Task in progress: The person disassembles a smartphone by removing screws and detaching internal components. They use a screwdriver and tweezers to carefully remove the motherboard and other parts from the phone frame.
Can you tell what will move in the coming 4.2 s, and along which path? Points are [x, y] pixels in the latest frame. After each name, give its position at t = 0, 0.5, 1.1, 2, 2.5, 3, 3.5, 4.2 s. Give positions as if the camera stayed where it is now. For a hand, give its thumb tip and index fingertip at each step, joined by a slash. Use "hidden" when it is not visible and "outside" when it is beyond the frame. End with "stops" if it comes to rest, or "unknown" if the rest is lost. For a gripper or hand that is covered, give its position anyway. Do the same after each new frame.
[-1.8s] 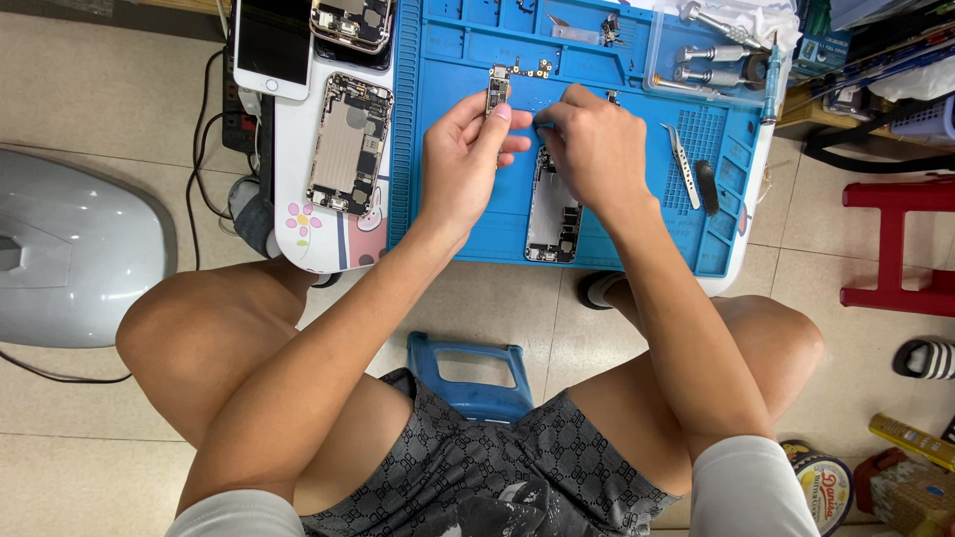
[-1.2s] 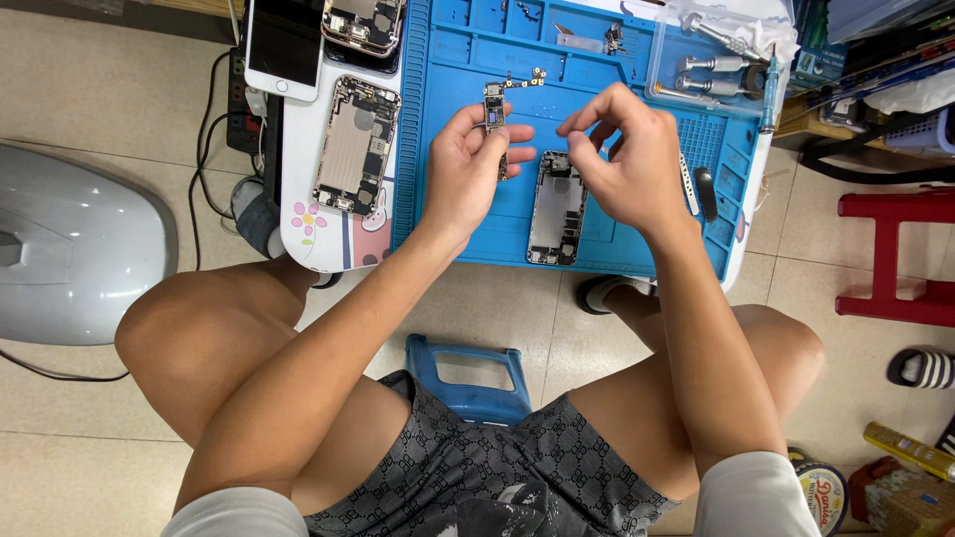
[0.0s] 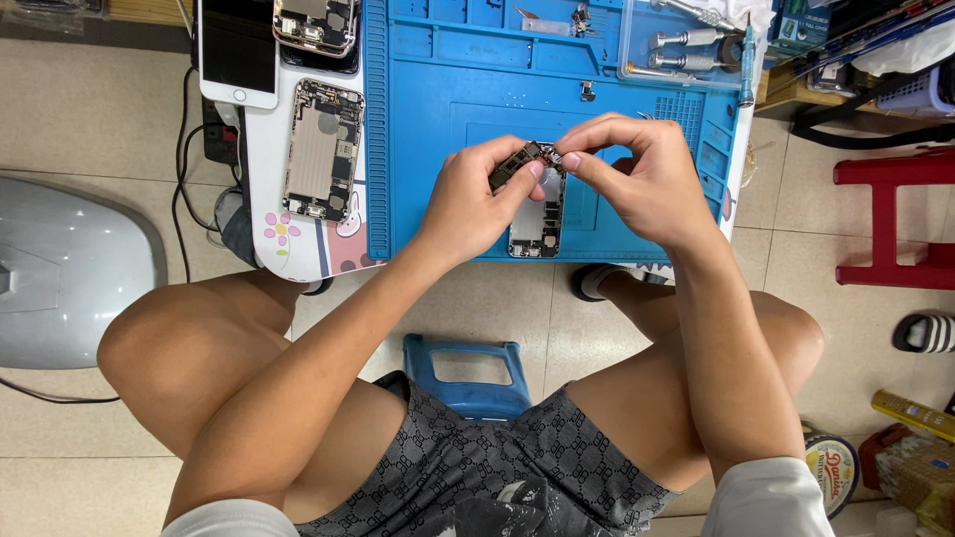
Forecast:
left hand: [535, 163]/[547, 173] [537, 162]/[548, 177] [535, 172]/[545, 189] [533, 170]/[539, 191] [531, 169]/[541, 186] [534, 170]/[548, 182] [530, 172]/[533, 196] [544, 161]/[539, 180]
right hand: [566, 157]/[556, 148] [557, 159]/[575, 100] [556, 175]/[575, 134] [554, 171]/[575, 141] [551, 168]/[574, 142] [556, 171]/[580, 137] [548, 172]/[573, 141] [553, 165]/[574, 135]

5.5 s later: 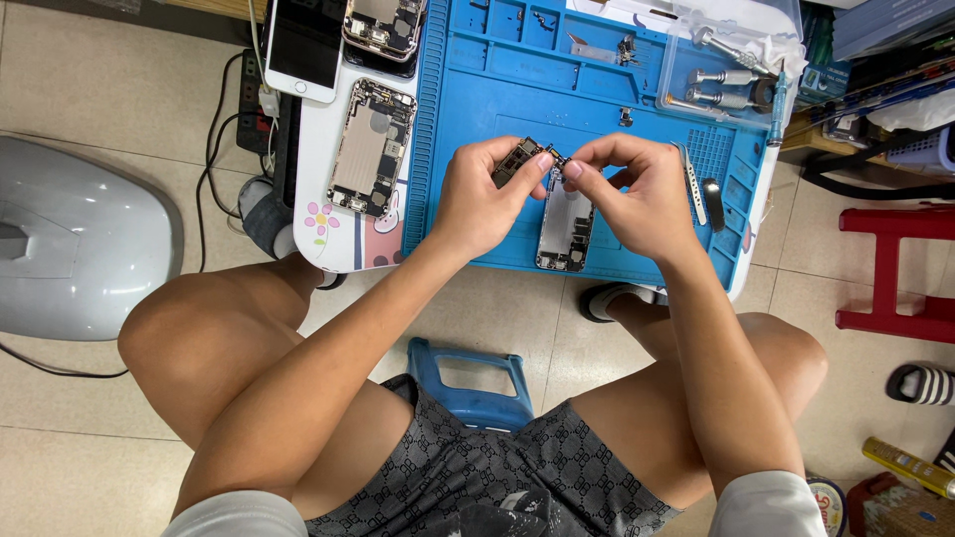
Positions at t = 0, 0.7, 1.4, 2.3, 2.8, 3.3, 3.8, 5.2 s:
phone logic board: [516, 158] [527, 157] [539, 166] [544, 169] [542, 171] [542, 171] [542, 173] [533, 163]
left hand: [542, 156]/[549, 169] [559, 159]/[564, 169] [565, 169]/[570, 182] [563, 175]/[574, 188] [566, 170]/[566, 201] [567, 171]/[566, 204] [572, 177]/[570, 199] [563, 160]/[568, 179]
right hand: [570, 163]/[568, 168] [584, 161]/[579, 171] [585, 164]/[582, 166] [590, 164]/[587, 172] [588, 173]/[583, 179] [583, 172]/[579, 178] [583, 173]/[578, 177] [591, 162]/[583, 174]

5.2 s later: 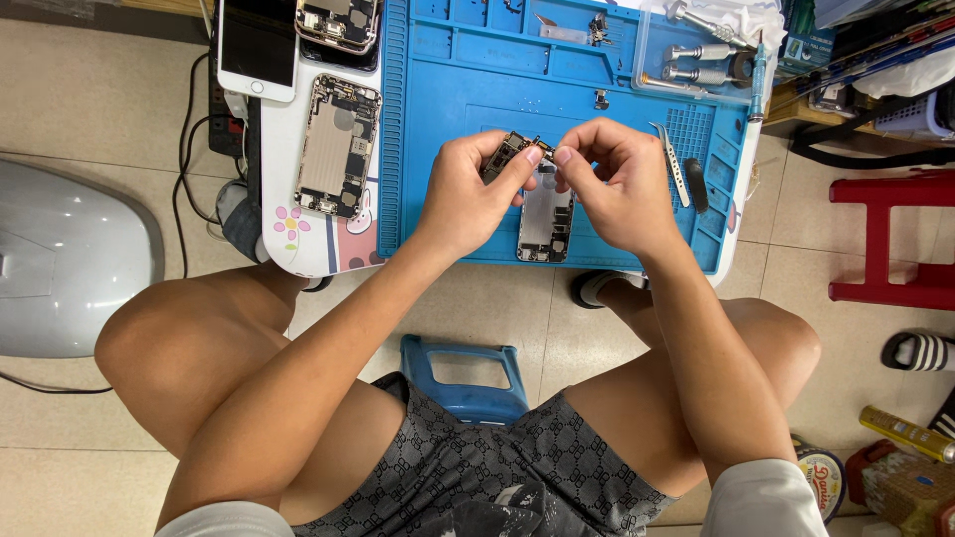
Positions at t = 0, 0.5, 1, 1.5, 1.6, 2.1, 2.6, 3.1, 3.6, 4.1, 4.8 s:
phone logic board: [504, 154] [505, 156] [505, 150] [509, 164] [509, 168] [467, 163] [476, 157] [445, 175] stops
curved metal tweezers: [675, 164] [675, 164] [675, 164] [675, 164] [675, 164] [675, 164] [675, 164] [687, 144] [732, 136] [653, 185] [643, 170]
left hand: [533, 150]/[540, 169] [534, 155]/[544, 165] [535, 149]/[544, 157] [543, 163]/[545, 156] [540, 167]/[547, 156] [485, 159]/[491, 155] [485, 160]/[480, 137] [561, 222]/[556, 167] stops
right hand: [564, 150]/[556, 163] [560, 157]/[556, 166] [567, 152]/[554, 163] [570, 162]/[561, 169] [566, 166]/[552, 171] [579, 173]/[576, 171] [598, 152]/[596, 154] [660, 157]/[674, 149] [668, 150]/[676, 147] [596, 180]/[593, 174] [593, 177]/[590, 168]

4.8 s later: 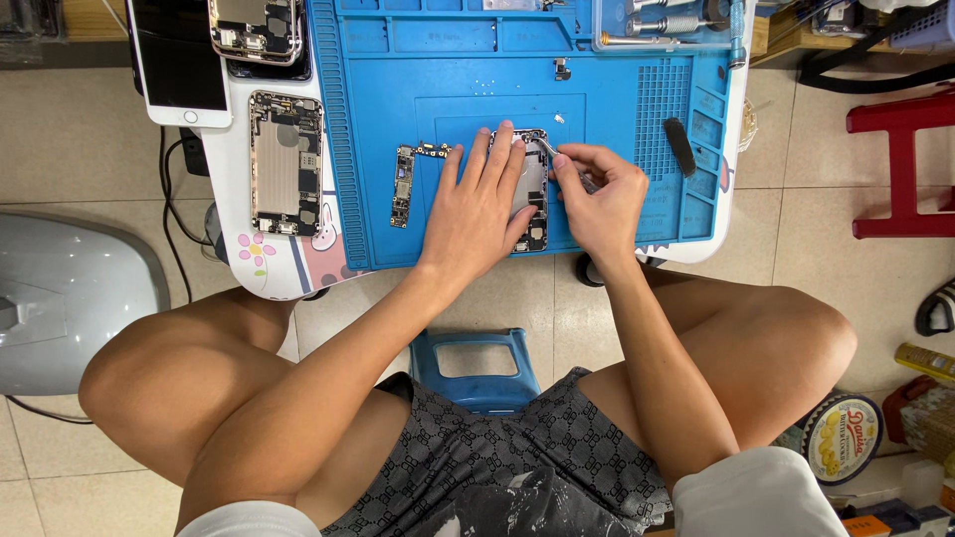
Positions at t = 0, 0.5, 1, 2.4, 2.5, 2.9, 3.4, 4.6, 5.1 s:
curved metal tweezers: [573, 167] [570, 165] [571, 162] [574, 161] [571, 162] [571, 163] [608, 147] [588, 149] [572, 155]
right hand: [559, 157]/[555, 148] [561, 156]/[557, 146] [562, 154]/[559, 145] [567, 155]/[558, 148] [567, 154]/[558, 148] [565, 154]/[556, 149] [604, 137]/[607, 118] [593, 136]/[593, 125] [587, 139]/[582, 128]

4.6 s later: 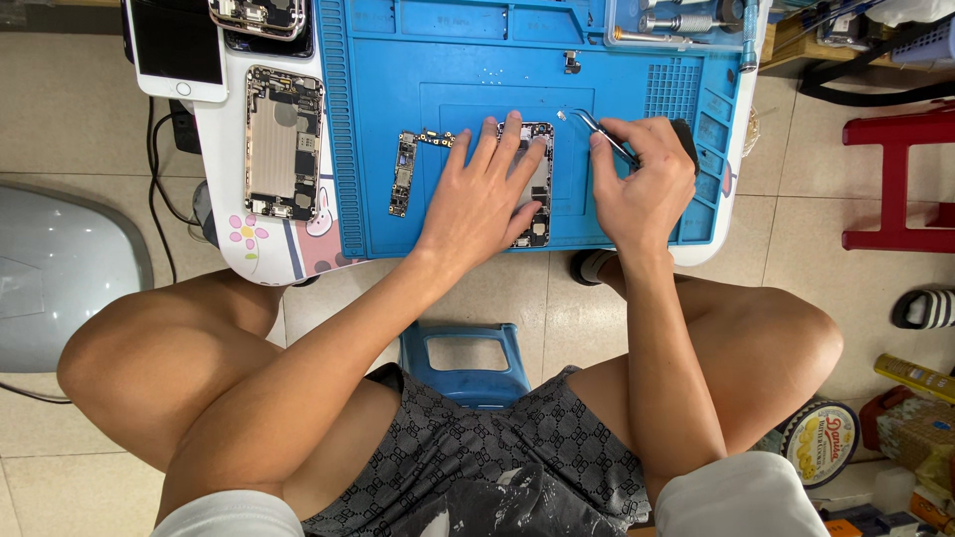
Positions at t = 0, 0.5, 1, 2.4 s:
curved metal tweezers: [612, 142] [604, 144] [578, 156] [592, 148]
tiny silver phone part: [561, 115] [566, 120] [535, 129] [542, 127]
left hand: [540, 205]/[541, 145] [542, 205]/[532, 145] [540, 148]/[537, 120] [530, 132]/[541, 121]
right hand: [603, 131]/[603, 120] [595, 134]/[591, 123] [561, 151]/[559, 139] [583, 136]/[574, 129]

